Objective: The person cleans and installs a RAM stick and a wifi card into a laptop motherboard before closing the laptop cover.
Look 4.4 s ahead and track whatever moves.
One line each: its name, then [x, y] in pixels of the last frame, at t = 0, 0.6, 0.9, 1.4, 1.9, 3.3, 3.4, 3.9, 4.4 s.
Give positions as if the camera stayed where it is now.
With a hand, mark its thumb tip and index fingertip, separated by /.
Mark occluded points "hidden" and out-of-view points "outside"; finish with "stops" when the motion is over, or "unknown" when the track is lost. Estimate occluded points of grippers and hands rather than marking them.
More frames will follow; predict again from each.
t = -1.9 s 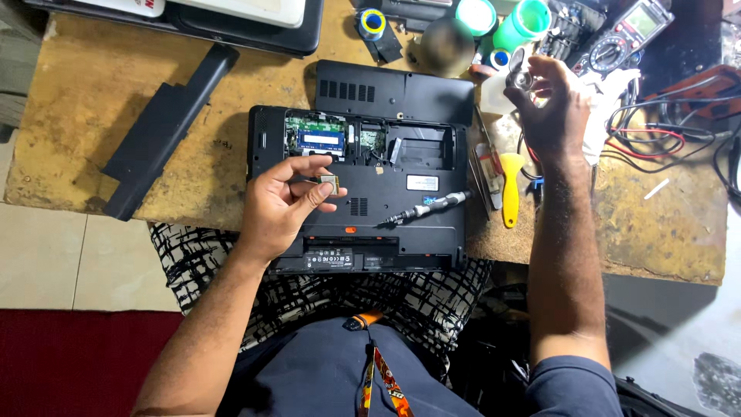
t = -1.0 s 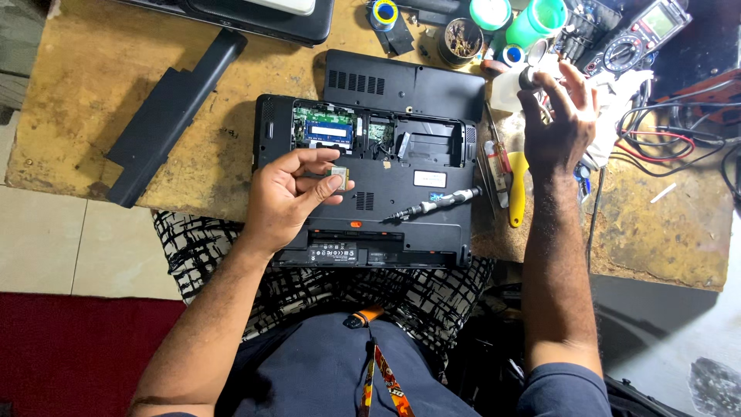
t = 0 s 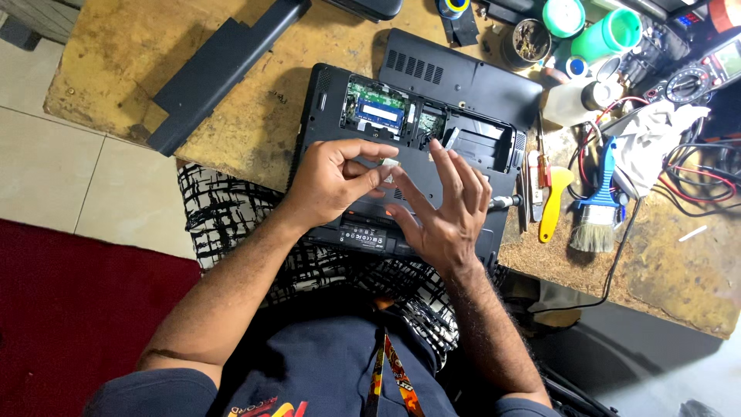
left hand: [391, 174]/[397, 154] [390, 174]/[395, 154] [391, 175]/[397, 155] [393, 174]/[398, 153] [392, 172]/[395, 133] [390, 165]/[396, 152] stops
right hand: [385, 207]/[393, 174] [388, 207]/[395, 179] [391, 201]/[397, 173] [426, 188]/[434, 165] [582, 103]/[604, 93] [391, 202]/[392, 178] [394, 202]/[394, 179] [399, 194]/[399, 179] [396, 195]/[391, 180]

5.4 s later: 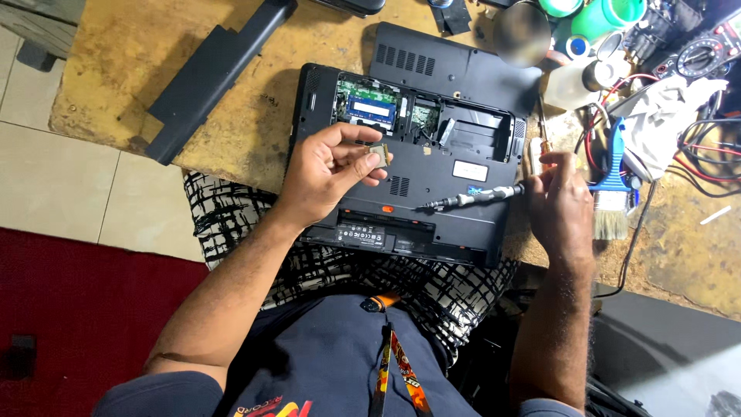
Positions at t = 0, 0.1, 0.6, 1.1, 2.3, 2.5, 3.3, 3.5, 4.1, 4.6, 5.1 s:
metal tweezers: hidden hidden [512, 211] [442, 195] [431, 201] stops
right hand: [536, 182]/[545, 161] [541, 182]/[550, 161] [509, 195]/[506, 157] [414, 180]/[413, 172] [404, 178]/[404, 175] [401, 178]/[402, 177] [401, 182]/[404, 181] [405, 181]/[405, 180] [403, 183]/[403, 184] [410, 175]/[408, 174] [405, 178]/[404, 179]

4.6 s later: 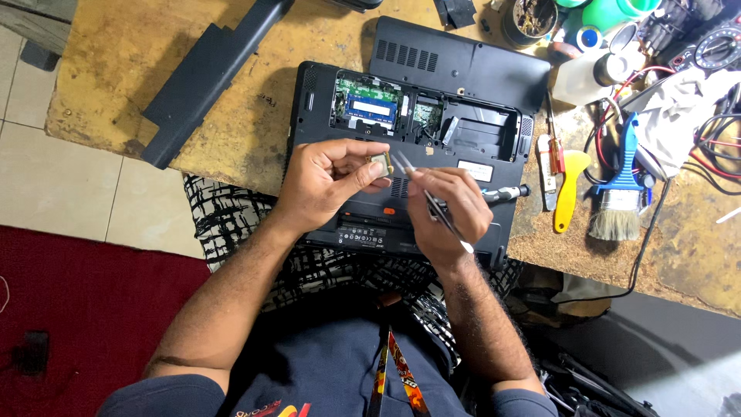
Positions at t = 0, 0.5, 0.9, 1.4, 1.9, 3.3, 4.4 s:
small wifi card: [381, 164] [380, 164] [380, 164] [380, 158] [375, 153] [445, 116] [428, 104]
metal tweezers: [433, 204] [431, 207] [432, 210] hidden hidden [579, 159] [579, 159]
black and silver screwdriver: [496, 196] [496, 196] [496, 196] [496, 196] [496, 196] [495, 155] [496, 91]
left hand: [386, 171]/[387, 151] [384, 169]/[387, 151] [384, 168]/[388, 148] [378, 163]/[385, 143] [377, 155]/[379, 136] [420, 124]/[415, 120] [421, 115]/[417, 115]
right hand: [412, 177]/[409, 177] [406, 181]/[405, 182] [405, 182]/[406, 186] [579, 158]/[581, 146] [518, 176]/[513, 159] [457, 124]/[456, 124] [441, 112]/[435, 113]

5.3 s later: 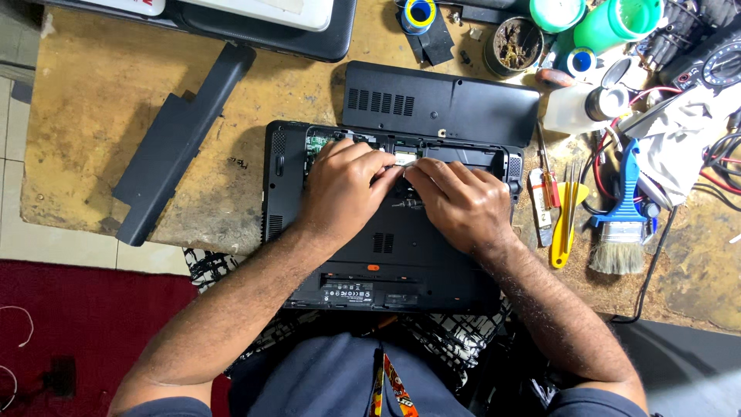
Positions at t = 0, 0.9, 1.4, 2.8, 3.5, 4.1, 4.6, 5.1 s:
black and silver screwdriver: hidden [453, 172] [497, 211] [495, 229] [487, 203] [448, 178] [438, 178] [432, 177]
left hand: [395, 167]/[394, 163] [391, 174]/[402, 166] [369, 237]/[372, 232] [404, 196]/[405, 198] [390, 186]/[401, 156] [393, 189]/[403, 150] [392, 190]/[406, 155] [389, 190]/[408, 155]
right hand: [418, 174]/[413, 173] [436, 173]/[434, 157] [509, 218]/[506, 217] [510, 227]/[546, 210] [488, 192]/[509, 175] [455, 173]/[458, 155] [453, 174]/[447, 160] [437, 160]/[447, 158]

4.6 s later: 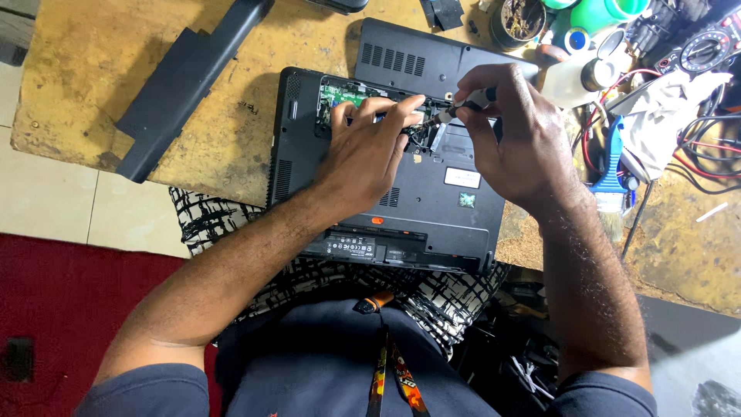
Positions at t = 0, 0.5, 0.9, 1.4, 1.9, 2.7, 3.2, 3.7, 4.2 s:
black and silver screwdriver: [461, 107] [453, 111] [448, 114] [447, 102] [444, 104] [449, 116] [439, 117] [433, 112] hidden
left hand: [404, 140]/[422, 101] [400, 141]/[423, 103] [399, 143]/[422, 106] [399, 140]/[423, 108] [398, 140]/[424, 106] [396, 130]/[420, 108] [385, 99]/[398, 84] [413, 121]/[402, 118] [401, 125]/[397, 121]
right hand: [471, 111]/[467, 95] [455, 100]/[465, 97] [460, 105]/[437, 80] [431, 100]/[450, 90] [427, 111]/[439, 94] [452, 121]/[445, 89] [423, 125]/[424, 118] [416, 120]/[445, 130] [426, 121]/[407, 119]

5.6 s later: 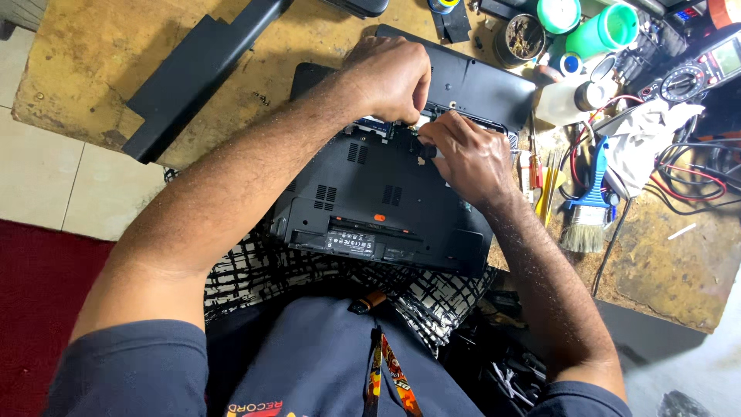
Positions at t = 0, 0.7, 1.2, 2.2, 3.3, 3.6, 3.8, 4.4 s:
black and silver screwdriver: [430, 149] [429, 149] [445, 149] [479, 150] [357, 93] [353, 86] [354, 88] [358, 79]
left hand: [411, 118]/[414, 116] [413, 120]/[416, 119] [411, 116]/[420, 119] [313, 87]/[314, 84] [242, 64]/[272, 63] [244, 65]/[273, 66] [243, 68]/[273, 67] [283, 81]/[293, 76]
right hand: [445, 153]/[426, 136] [445, 147]/[426, 135] [443, 138]/[422, 131] [468, 143]/[461, 126] [339, 105]/[337, 96] [342, 94]/[342, 69] stops

